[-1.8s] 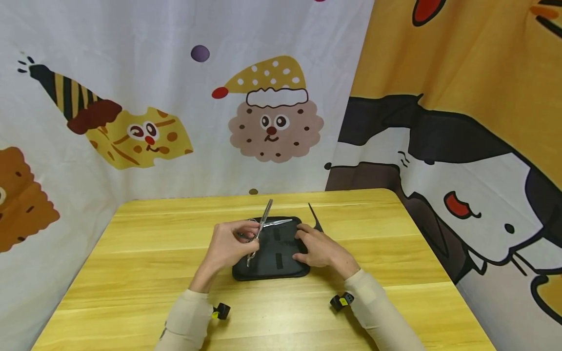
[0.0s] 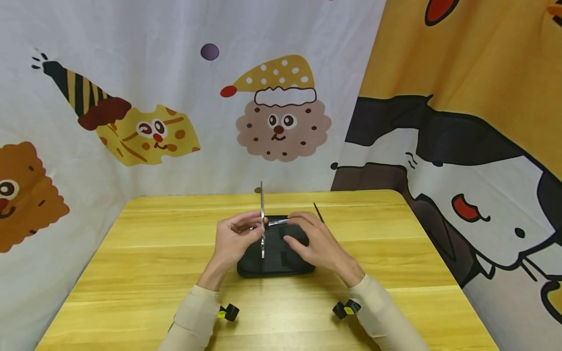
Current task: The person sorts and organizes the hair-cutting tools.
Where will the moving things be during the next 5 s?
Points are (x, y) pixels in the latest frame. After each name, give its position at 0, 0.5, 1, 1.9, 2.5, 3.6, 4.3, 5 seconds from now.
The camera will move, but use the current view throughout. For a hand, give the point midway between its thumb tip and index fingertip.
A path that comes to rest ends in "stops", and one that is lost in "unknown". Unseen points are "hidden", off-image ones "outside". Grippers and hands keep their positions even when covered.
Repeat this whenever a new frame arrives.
silver hair-cutting scissors: (263, 221) (266, 219) (273, 222) (275, 223) (276, 226) (277, 230) (279, 230) (286, 221)
left hand: (265, 222) (267, 221) (274, 224) (277, 225) (277, 228) (278, 231) (277, 229) (271, 220)
right hand: (287, 232) (279, 238) (276, 241) (278, 239) (279, 240) (280, 240) (281, 237) (291, 228)

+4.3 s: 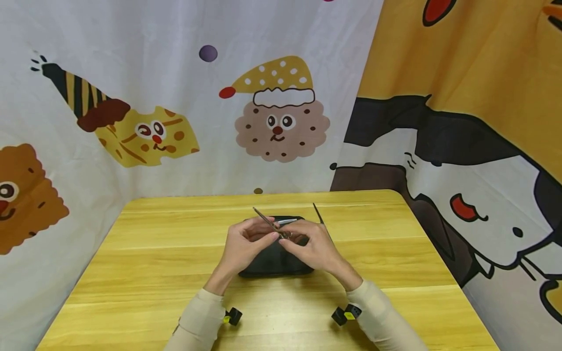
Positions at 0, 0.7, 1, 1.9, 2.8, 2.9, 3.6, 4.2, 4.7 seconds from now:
silver hair-cutting scissors: (278, 230) (285, 222) (286, 221) (289, 219) (298, 217) (298, 217) (305, 223) (308, 232) (311, 233)
left hand: (277, 230) (270, 221) (269, 221) (260, 239) (259, 253) (257, 255) (250, 258) unknown
right hand: (280, 238) (291, 229) (293, 226) (300, 223) (309, 221) (309, 221) (313, 227) (317, 234) (322, 234)

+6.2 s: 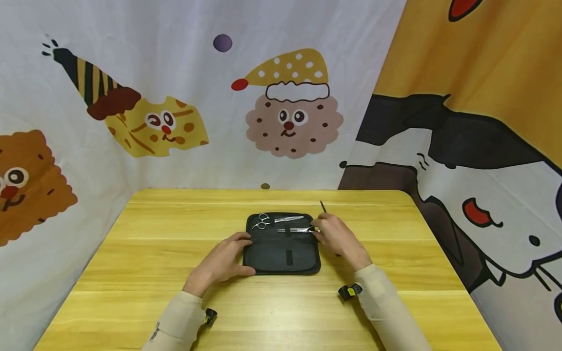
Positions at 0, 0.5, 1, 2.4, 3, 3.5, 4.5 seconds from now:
silver hair-cutting scissors: (304, 230) (300, 230) (296, 230) (282, 233) stops
right hand: (313, 230) (311, 228) (307, 226) (293, 230) (291, 230) stops

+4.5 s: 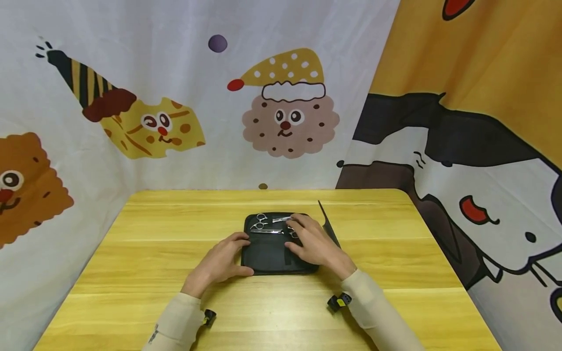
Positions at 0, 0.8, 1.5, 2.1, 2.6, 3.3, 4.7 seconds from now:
left hand: (253, 258) (253, 258) (253, 258) (253, 242) (251, 219) (254, 225) unknown
right hand: (287, 233) (291, 262) stops

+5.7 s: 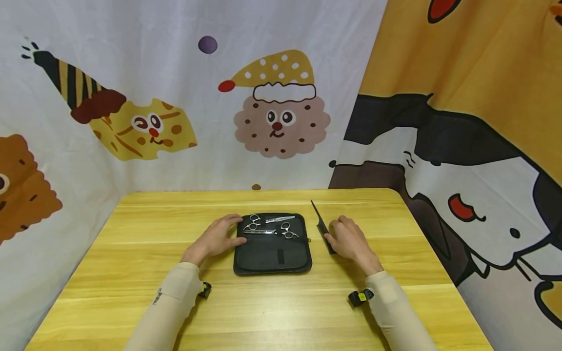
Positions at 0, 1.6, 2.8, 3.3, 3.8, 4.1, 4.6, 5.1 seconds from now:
black tail comb: (322, 227) (328, 224) (299, 219) (288, 226) (282, 233) (280, 234) (278, 234) (268, 231)
right hand: (329, 233) (333, 232) (313, 233) (310, 236) (307, 241) (307, 242) (305, 241) (304, 233)

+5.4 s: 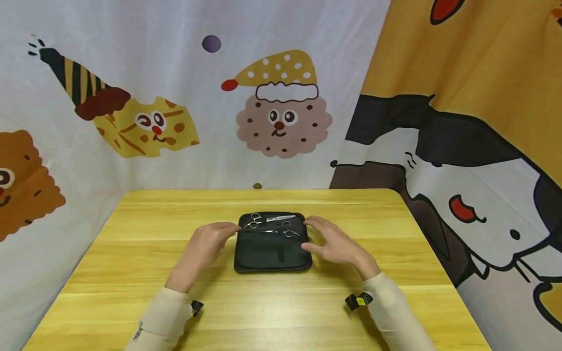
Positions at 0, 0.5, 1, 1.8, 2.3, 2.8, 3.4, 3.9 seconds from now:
black tail comb: (255, 230) (243, 231) (234, 235) (233, 251) (238, 257) (245, 257) (258, 255) (263, 255)
left hand: (232, 232) (226, 234) (218, 238) (217, 253) (223, 259) (229, 258) (242, 254) (248, 254)

